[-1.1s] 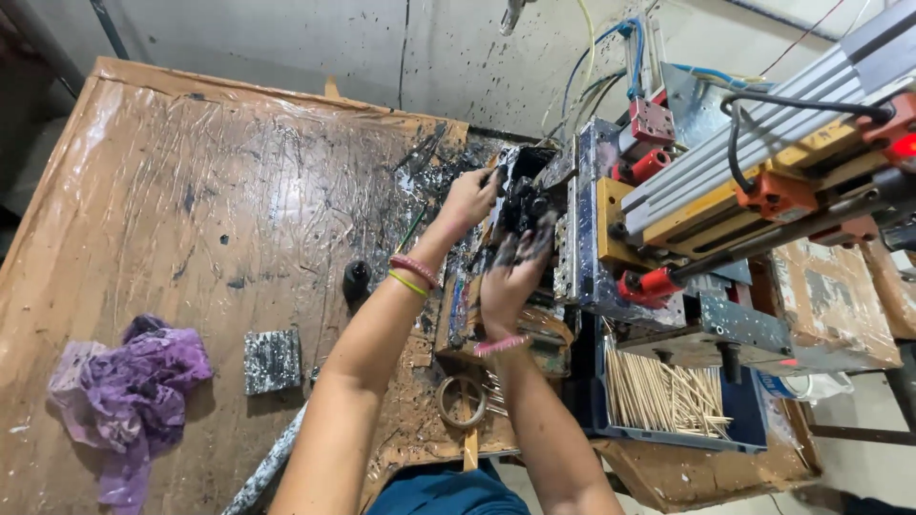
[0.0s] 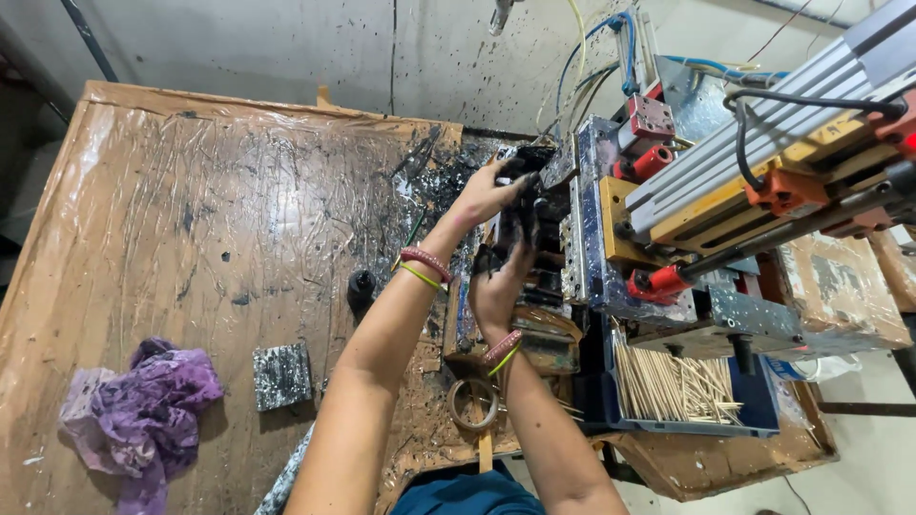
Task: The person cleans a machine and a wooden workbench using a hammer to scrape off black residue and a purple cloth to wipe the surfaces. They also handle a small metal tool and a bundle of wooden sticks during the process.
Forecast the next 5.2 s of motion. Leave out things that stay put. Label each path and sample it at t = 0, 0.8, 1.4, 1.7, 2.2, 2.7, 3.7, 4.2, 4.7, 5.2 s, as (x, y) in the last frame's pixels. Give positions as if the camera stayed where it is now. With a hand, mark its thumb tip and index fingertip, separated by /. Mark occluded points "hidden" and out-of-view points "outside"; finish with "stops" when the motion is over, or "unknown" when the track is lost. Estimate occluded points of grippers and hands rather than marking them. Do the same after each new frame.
black ink-stained rag: (497, 252) (496, 253) (491, 308) (535, 337) (548, 352) (537, 347) (540, 359) (534, 364) (536, 358) (544, 363)
left hand: (523, 188)/(523, 172) (521, 184)/(515, 169) (528, 239)/(533, 189) (531, 244)/(530, 187) (513, 176)/(502, 191) (514, 188)/(508, 183) (516, 179)/(504, 173) (523, 196)/(531, 170) (515, 189)/(520, 172) (517, 218)/(528, 184)
right hand: (487, 251)/(523, 217) (492, 257)/(515, 231) (482, 307)/(483, 287) (525, 335)/(523, 317) (543, 352)/(540, 336) (531, 351)/(526, 334) (533, 361)/(529, 345) (527, 361)/(524, 345) (530, 361)/(526, 342) (536, 367)/(533, 349)

